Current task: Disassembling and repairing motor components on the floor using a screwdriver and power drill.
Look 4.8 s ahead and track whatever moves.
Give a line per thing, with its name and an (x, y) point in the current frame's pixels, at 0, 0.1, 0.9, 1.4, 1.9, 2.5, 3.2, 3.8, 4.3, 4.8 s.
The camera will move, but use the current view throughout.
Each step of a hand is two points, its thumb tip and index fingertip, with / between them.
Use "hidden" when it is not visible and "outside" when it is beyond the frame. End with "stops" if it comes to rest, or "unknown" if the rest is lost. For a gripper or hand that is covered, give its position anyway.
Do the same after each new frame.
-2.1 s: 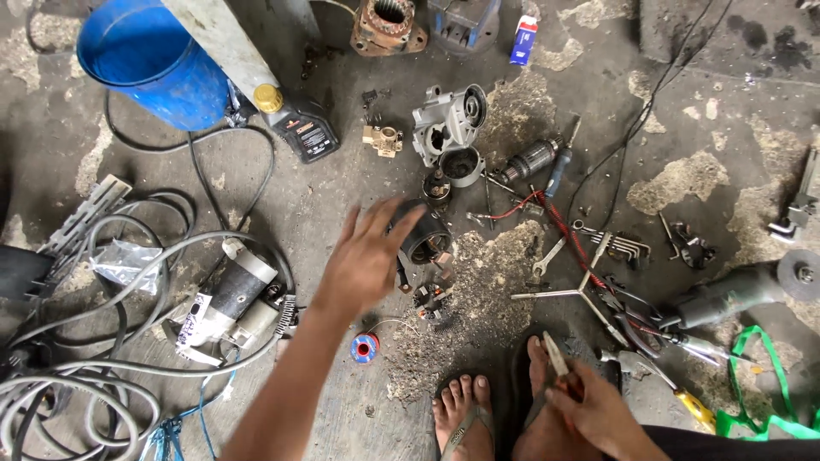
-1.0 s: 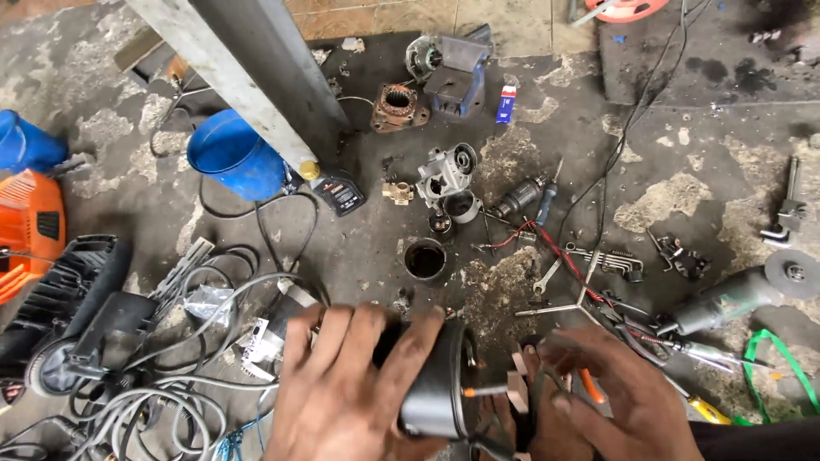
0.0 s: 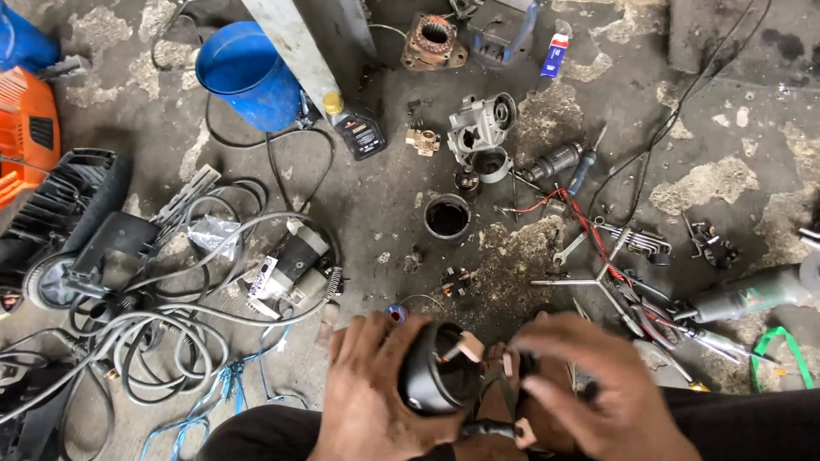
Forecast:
black cylindrical motor housing: (438, 369) (416, 349) (375, 264) (373, 271) stops
orange-handled pliers: (603, 349) (601, 347) (590, 342) stops
round metal brush holder plate: (457, 282) (457, 282) (457, 282) (454, 284) (461, 303) (423, 302) (416, 309) (411, 299) (404, 310) (378, 301)
thin folding metal blade tool: hidden hidden hidden hidden hidden (556, 313) (556, 313) (559, 333) (575, 295) (380, 247)
left hand: (460, 413)/(430, 320) (448, 380)/(403, 304) (393, 282)/(361, 249) (397, 273)/(351, 270) (412, 320)/(390, 297) (406, 267)/(446, 281) (392, 273)/(422, 286) (382, 277)/(421, 285) (380, 305)/(399, 302) (350, 293)/(380, 283)
right hand: (526, 382)/(508, 345) (590, 353)/(581, 310) (526, 336)/(520, 313) (462, 298)/(464, 274) (464, 305)/(467, 305) (628, 282)/(627, 285) (577, 323)/(563, 303) (582, 340)/(575, 326) (595, 307)/(595, 299) (440, 266)/(436, 244)

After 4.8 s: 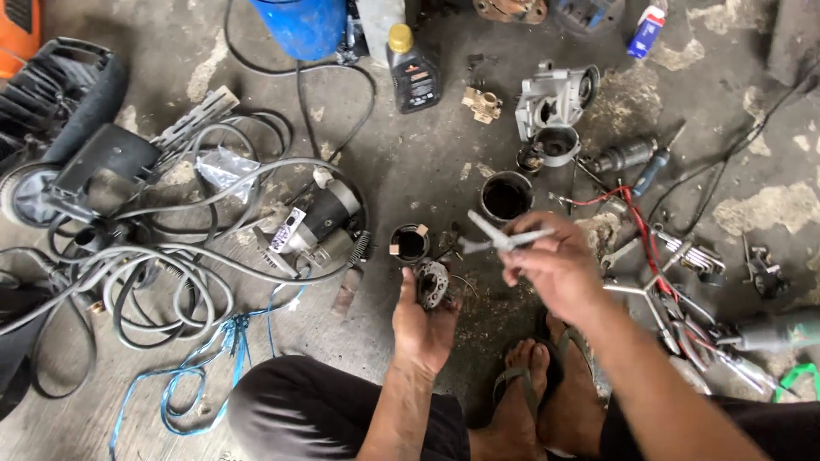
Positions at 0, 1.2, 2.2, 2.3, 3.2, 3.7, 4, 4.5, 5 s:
round metal brush holder plate: (432, 283) (428, 291) (432, 298) (436, 301) (442, 309) (444, 309) (449, 308) (457, 307) (478, 322)
thin folding metal blade tool: (505, 238) (490, 318) (489, 324) (492, 324) (491, 341) (495, 343) (499, 341) (523, 336) (555, 330)
left hand: (401, 268)/(435, 263) (406, 276)/(429, 276) (413, 282)/(434, 285) (419, 284)/(438, 289) (416, 293)/(445, 293) (421, 285)/(445, 296) (426, 285)/(446, 291) (428, 281)/(450, 297) (484, 284)/(486, 297)
right hand: (514, 257)/(514, 231) (472, 329)/(467, 325) (475, 333)/(458, 304) (473, 336)/(455, 303) (474, 332)/(464, 307) (478, 337)/(471, 307) (486, 338)/(475, 301) (491, 330)/(479, 299) (518, 332)/(505, 328)

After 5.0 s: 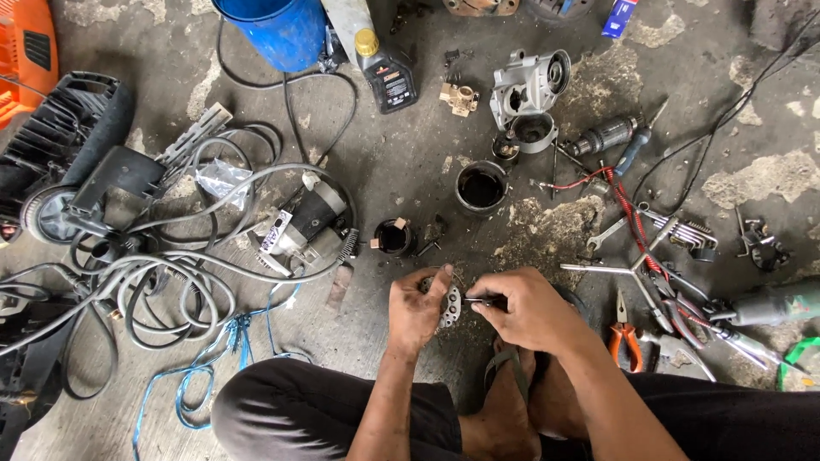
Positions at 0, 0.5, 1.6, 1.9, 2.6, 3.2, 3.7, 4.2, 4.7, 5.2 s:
round metal brush holder plate: (446, 305) (442, 305) (377, 227) (376, 231) (382, 222) (382, 226) stops
thin folding metal blade tool: (479, 298) (467, 302) (409, 221) (410, 222) (413, 216) (411, 218) (414, 224) (442, 210) (460, 198) (432, 254)
left hand: (450, 269)/(455, 281) (447, 271)/(452, 283) (394, 236)/(363, 209) (393, 241)/(361, 215) (392, 231)/(366, 205) (395, 241)/(369, 212) (396, 236)/(373, 207) (402, 239)/(379, 206) (402, 244)/(374, 213) (403, 256)/(371, 209)
right hand: (481, 312)/(469, 309) (464, 320)/(462, 309) (408, 226)/(398, 212) (401, 230)/(401, 222) (395, 219)/(401, 212) (395, 219)/(399, 212) (402, 231)/(402, 215) (439, 216)/(438, 210) (470, 180)/(467, 191) (422, 263)/(431, 257)

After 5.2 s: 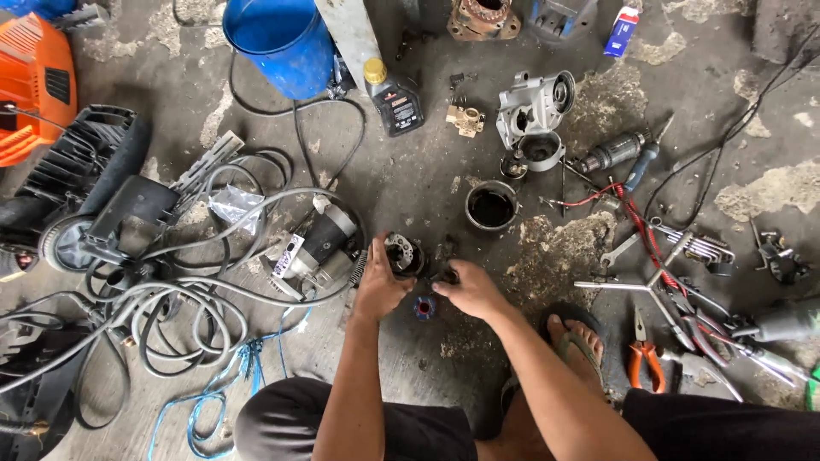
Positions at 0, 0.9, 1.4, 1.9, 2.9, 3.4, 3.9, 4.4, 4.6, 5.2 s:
black cylindrical motor housing: (409, 260) (402, 277) stops
round metal brush holder plate: (400, 252) (392, 276) (391, 292) (398, 299) (384, 296) stops
thin folding metal blade tool: (445, 275) (437, 263) (419, 273) (466, 264) (421, 292) stops
left hand: (416, 279)/(383, 233) (391, 318)/(386, 246) (419, 299)/(365, 284) (388, 321)/(392, 274) (400, 312)/(368, 280) stops
right hand: (435, 285)/(443, 279) (436, 296)/(440, 256) (420, 296)/(407, 243) (457, 269)/(456, 259) (416, 295)/(414, 288) stops

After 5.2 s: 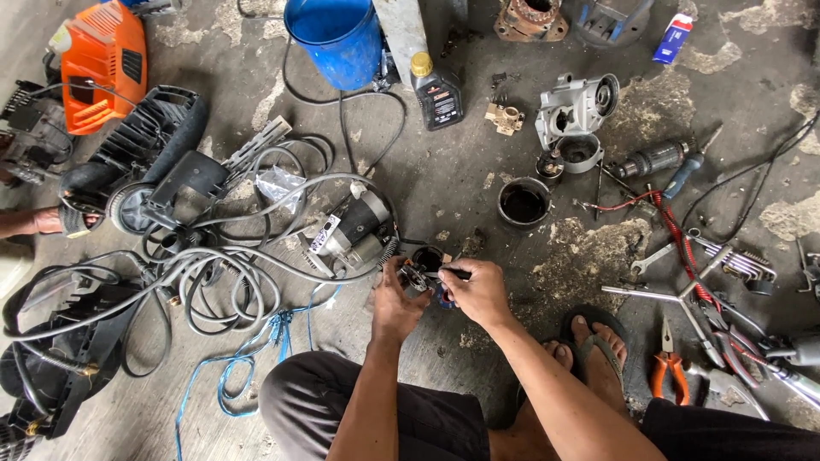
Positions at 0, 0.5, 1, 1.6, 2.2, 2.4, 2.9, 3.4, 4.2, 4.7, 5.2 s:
round metal brush holder plate: (414, 277) (410, 278) (408, 277) (419, 276) (418, 275) (411, 272) (418, 270) (422, 271) (426, 266) stops
thin folding metal blade tool: (448, 273) (439, 278) (439, 278) (445, 271) (439, 266) (423, 243) (436, 251) stops
left hand: (426, 292)/(400, 260) (425, 299)/(399, 266) (422, 296)/(393, 265) (428, 303)/(415, 263) (430, 302)/(414, 260) (428, 287)/(401, 259) (433, 290)/(405, 256) (439, 289)/(406, 258) (441, 283)/(408, 251) (441, 288)/(409, 252) (439, 279)/(407, 252)
right hand: (442, 275)/(441, 271) (447, 279)/(447, 294) (445, 281)/(442, 294) (448, 260)/(456, 279) (430, 245)/(442, 276) (457, 250)/(450, 242) (432, 270)/(437, 254) (438, 271)/(439, 258) (437, 260)/(441, 250) (437, 263)/(439, 256) (441, 273)/(435, 261)

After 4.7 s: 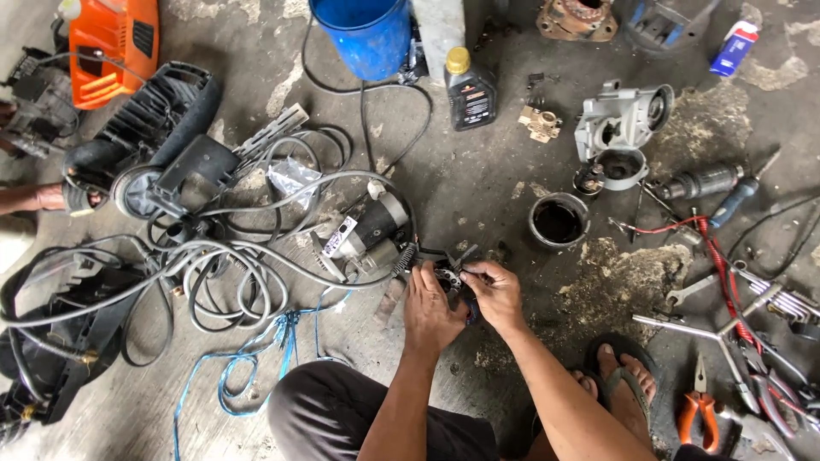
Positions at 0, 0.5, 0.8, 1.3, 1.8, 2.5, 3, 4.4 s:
left hand: (462, 306)/(431, 266) (461, 297)/(428, 264) (466, 297)/(433, 262) (463, 301)/(439, 266) (459, 297)/(434, 262) (463, 311)/(439, 262) (464, 310)/(440, 264) (601, 155)/(597, 130)
right hand: (458, 276)/(461, 269) (462, 288)/(456, 275) (469, 293)/(461, 277) (464, 251)/(468, 262) (486, 280)/(504, 253) (451, 279)/(464, 284) (457, 286)/(470, 285) (569, 357)/(572, 359)

